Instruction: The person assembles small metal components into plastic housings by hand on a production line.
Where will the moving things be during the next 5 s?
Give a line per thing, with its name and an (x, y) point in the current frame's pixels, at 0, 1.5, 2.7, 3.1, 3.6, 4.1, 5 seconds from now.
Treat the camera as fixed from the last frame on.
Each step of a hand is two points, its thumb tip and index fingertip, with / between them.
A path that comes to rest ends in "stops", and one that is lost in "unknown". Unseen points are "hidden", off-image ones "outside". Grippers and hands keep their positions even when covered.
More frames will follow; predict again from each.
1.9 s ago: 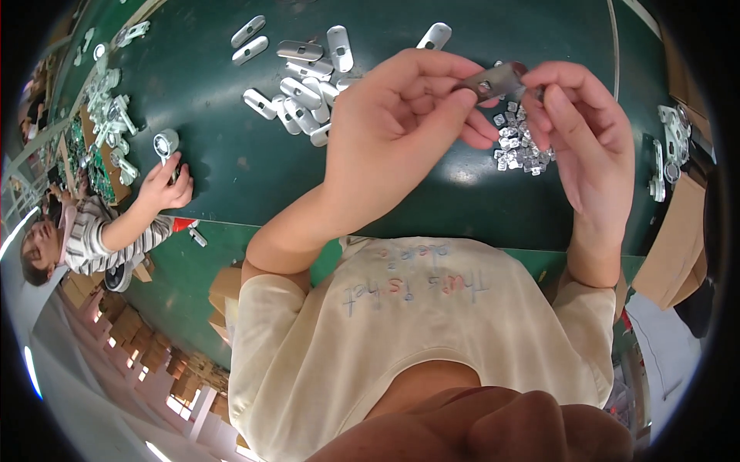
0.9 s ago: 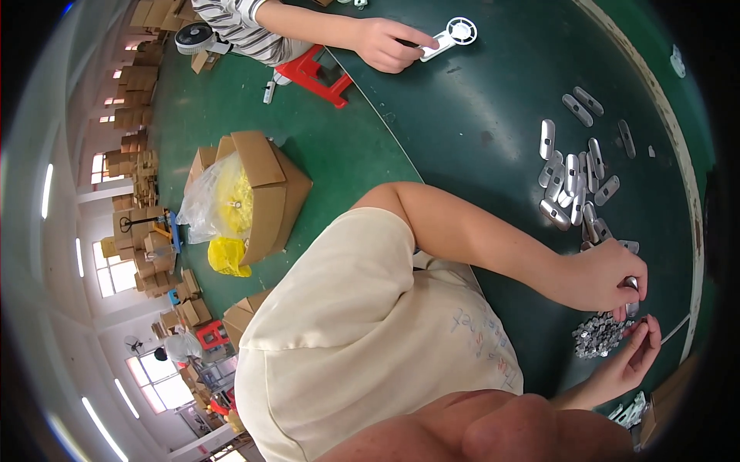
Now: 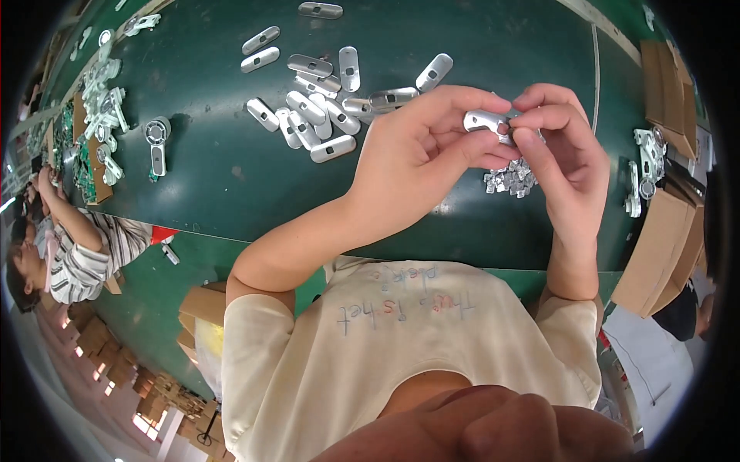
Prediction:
silver oval cover plate: (490, 124) hidden (452, 103) (447, 98) (441, 93) stops
pale green plastic fan housing: (157, 144) (170, 166) hidden hidden hidden hidden (696, 148)
left hand: (487, 138)/(499, 101) (493, 113)/(487, 79) (452, 112)/(453, 84) unknown
right hand: (520, 137)/(521, 122) (209, 147)/(147, 143) (706, 258)/(706, 253) unknown

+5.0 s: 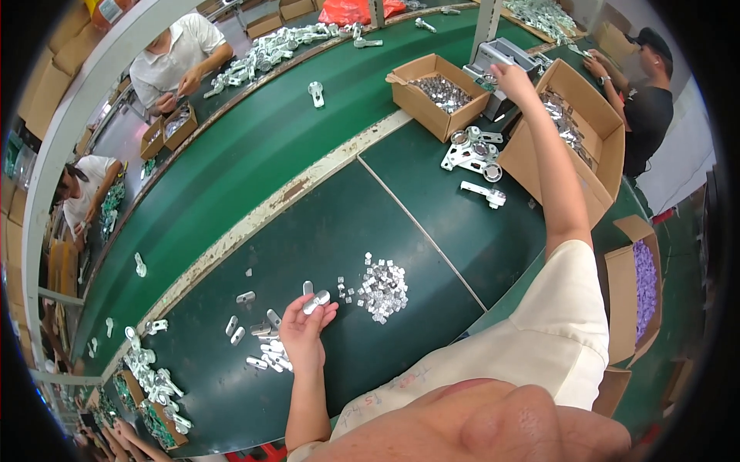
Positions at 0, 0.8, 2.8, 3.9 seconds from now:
silver oval cover plate: (316, 303) (312, 296) (313, 304) (299, 309)
pale green plastic fan housing: (488, 79) outside hidden hidden
left hand: (318, 308)/(311, 295) (315, 301)/(309, 289) (315, 312)/(311, 295) (300, 316)/(295, 301)
right hand: (489, 66)/(492, 70) outside (396, 222)/(379, 213) (271, 121)/(247, 115)

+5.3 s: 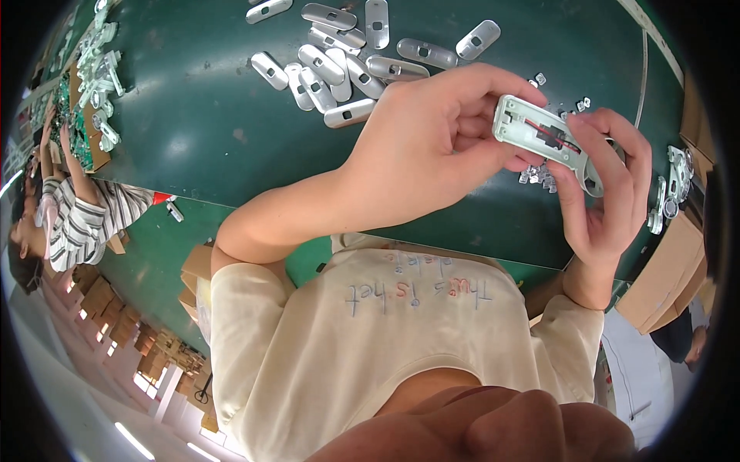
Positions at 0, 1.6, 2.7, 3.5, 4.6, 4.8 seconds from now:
silver oval cover plate: (478, 39) (479, 34) (519, 110) (505, 89) (513, 117) (526, 118)
left hand: (510, 142)/(532, 103) (472, 47)/(473, 18) (520, 119)/(523, 92) (488, 80)/(500, 77) (504, 113)/(521, 98) (513, 123)/(530, 97)

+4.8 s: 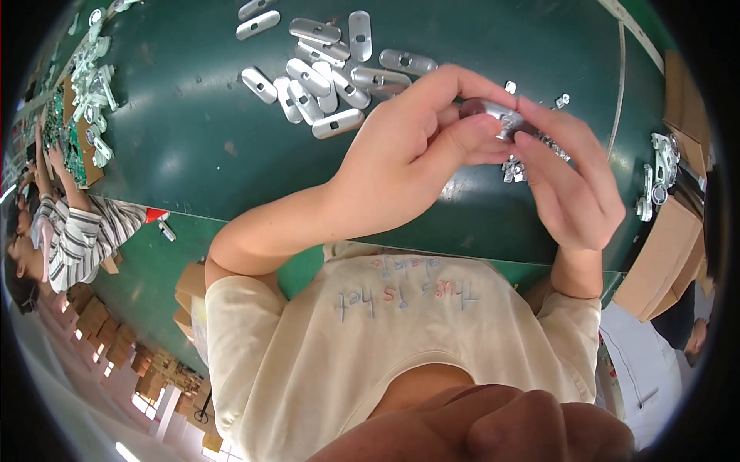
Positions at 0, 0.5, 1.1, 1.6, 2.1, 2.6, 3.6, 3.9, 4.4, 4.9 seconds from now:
silver oval cover plate: (497, 117) (466, 129) (487, 114) (452, 71) (458, 71) (462, 76) hidden hidden hidden hidden
pale green plastic fan housing: hidden hidden hidden hidden hidden (597, 18) (523, 137) (524, 146) (505, 84) hidden
small square silver button: (506, 121) (469, 130) (490, 115) (458, 72) (465, 71) (467, 77) hidden hidden hidden hidden
left hand: (485, 122)/(501, 97) (457, 145)/(473, 108) (480, 132)/(495, 92) (454, 87)/(460, 57) (458, 89)/(466, 52) (458, 100)/(467, 57) (493, 153)/(501, 108) (490, 143)/(500, 107) (446, 85)/(445, 48) (399, 80)/(402, 64)
right hand: (521, 153)/(524, 130) (535, 180)/(553, 140) (642, 167)/(662, 167) unknown

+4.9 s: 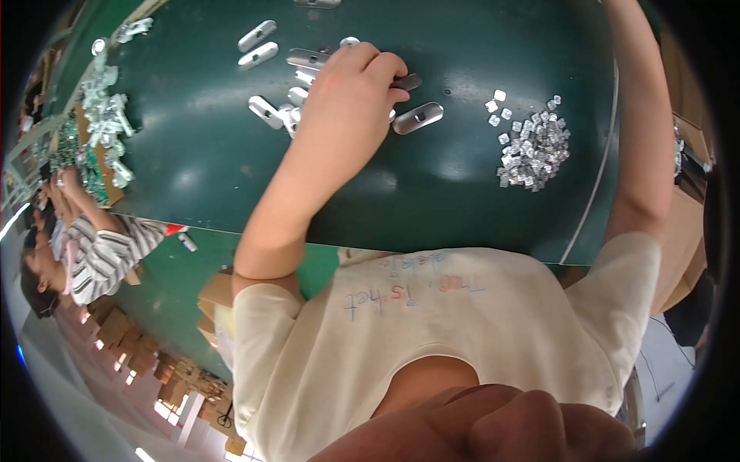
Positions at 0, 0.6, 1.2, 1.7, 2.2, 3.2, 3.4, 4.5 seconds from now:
silver oval cover plate: (401, 82) (450, 89) (469, 103) (480, 129) (472, 117) (484, 135) (459, 128) hidden
pale green plastic fan housing: (651, 164) (651, 164) (651, 164) (651, 164) (651, 164) (651, 164) (638, 161) (521, 142)
small square silver button: hidden (496, 103) (505, 119) (501, 115) (486, 130) (465, 130) (460, 130) hidden
left hand: (397, 94)/(398, 79) (449, 97)/(445, 57) (456, 110)/(479, 93) (478, 132)/(486, 107) (459, 104)/(471, 93) (484, 154)/(487, 111) (451, 145)/(455, 102) (473, 158)/(488, 117)
right hand: outside (515, 102)/(514, 89) (515, 129)/(520, 115) (515, 121)/(519, 98) (503, 159)/(497, 136) (514, 168)/(515, 145) (603, 140)/(628, 119) (520, 164)/(539, 128)

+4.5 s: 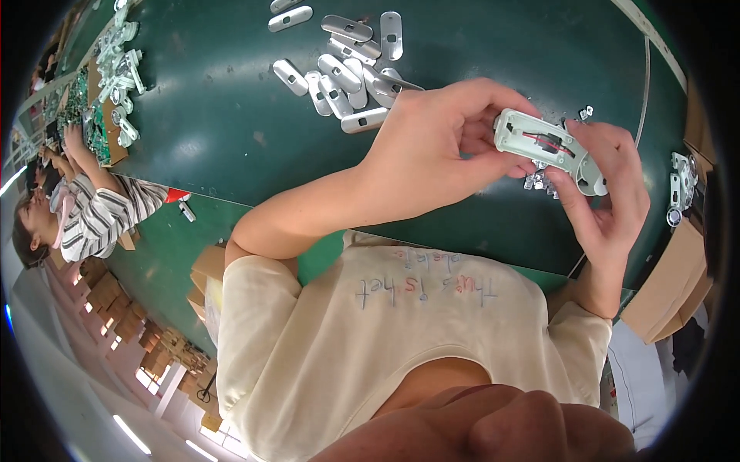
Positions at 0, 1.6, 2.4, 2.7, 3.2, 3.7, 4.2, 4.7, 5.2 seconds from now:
silver oval cover plate: hidden (468, 100) (505, 90) (513, 113) (517, 117) (530, 146) (513, 127) (469, 83) (502, 100)
small square silver button: hidden hidden (565, 98) (526, 118) (532, 121) (511, 106) (492, 94) (474, 84) (508, 102)
left hand: (505, 153)/(526, 114) (463, 107)/(461, 86) (493, 106)/(517, 80) (503, 133)/(515, 99) (498, 130)/(512, 99) (522, 168)/(525, 135) (493, 141)/(513, 106) (465, 95)/(474, 66) (490, 125)/(501, 79)

